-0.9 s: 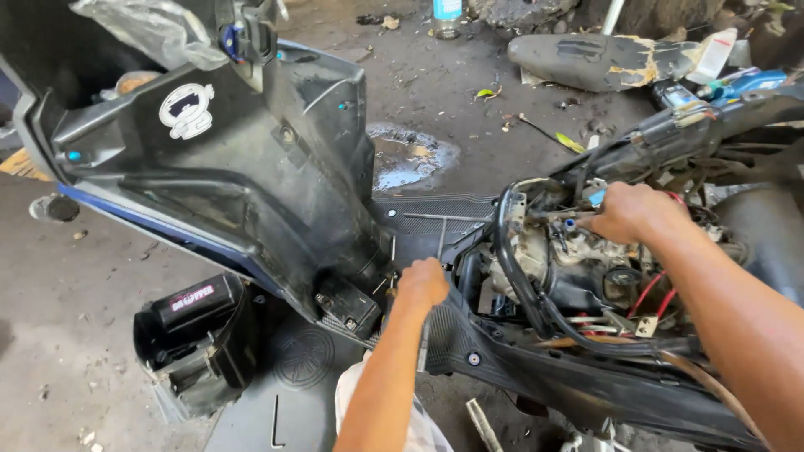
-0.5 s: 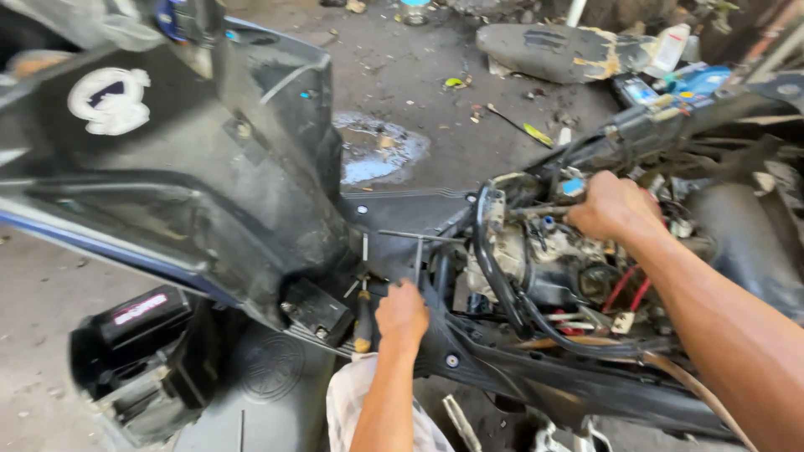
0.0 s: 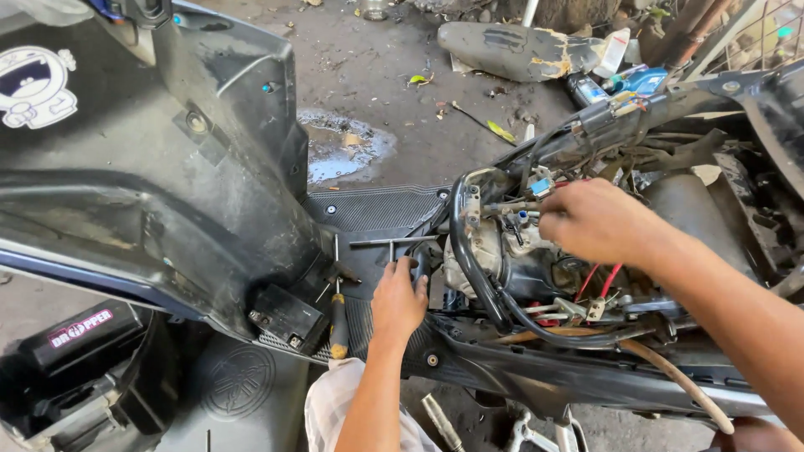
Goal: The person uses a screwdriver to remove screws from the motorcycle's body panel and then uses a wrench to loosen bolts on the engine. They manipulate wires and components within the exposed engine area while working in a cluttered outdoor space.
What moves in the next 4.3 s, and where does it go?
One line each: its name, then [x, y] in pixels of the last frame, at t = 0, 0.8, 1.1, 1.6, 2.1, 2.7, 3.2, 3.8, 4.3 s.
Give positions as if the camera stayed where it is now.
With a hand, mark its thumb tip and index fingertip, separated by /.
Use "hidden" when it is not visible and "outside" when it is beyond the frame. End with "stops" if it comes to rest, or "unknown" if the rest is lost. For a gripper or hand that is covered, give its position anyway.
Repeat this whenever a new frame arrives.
silver throttle body with intake manifold: [533, 235] [533, 235] [533, 235] [533, 235] [533, 235] [533, 235] [533, 235] [560, 237] [553, 232]
small metal bolt: hidden [546, 230] [412, 300] hidden hidden hidden hidden hidden hidden
left hand: [422, 278]/[414, 269] [423, 269]/[426, 273] [390, 285]/[418, 285] [366, 259]/[360, 247] [414, 220]/[401, 202] [533, 240]/[531, 212] [520, 251]/[538, 195] [536, 229]/[525, 203] [534, 221]/[526, 198]
right hand: [552, 223]/[548, 237] [534, 245]/[545, 228] [431, 333]/[418, 310] [586, 302]/[575, 281] [631, 244]/[624, 225] [616, 264]/[619, 244] [618, 259]/[619, 239] [609, 261]/[617, 237] [610, 261]/[612, 243]

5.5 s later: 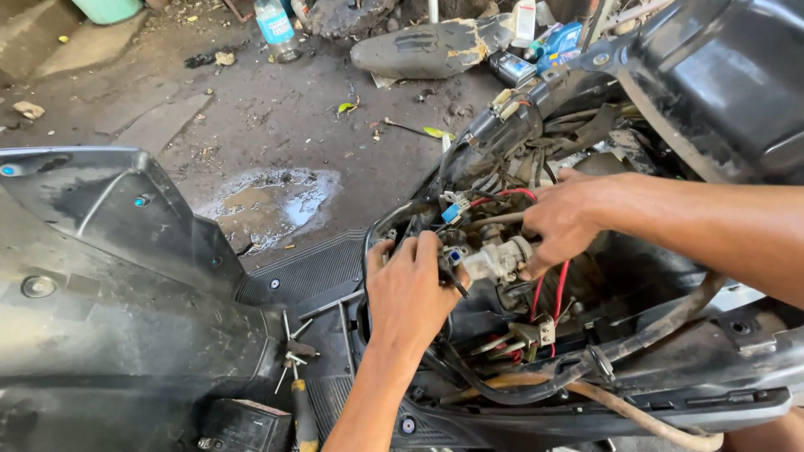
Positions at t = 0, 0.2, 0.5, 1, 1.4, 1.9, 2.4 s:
silver throttle body with intake manifold: [494, 261] [490, 259] [492, 259] [481, 243] [459, 253] [454, 241] [379, 394]
left hand: [456, 264]/[437, 254] [456, 261]/[434, 245] [464, 267]/[428, 244] [451, 244]/[429, 221] [435, 230]/[415, 208] [431, 209]/[403, 188] [338, 352]/[316, 310]
right hand: [525, 273]/[552, 248] [519, 274]/[551, 250] [524, 274]/[552, 253] [516, 259]/[547, 253] [522, 273]/[552, 257] [523, 283]/[539, 245] [526, 251]/[530, 230]

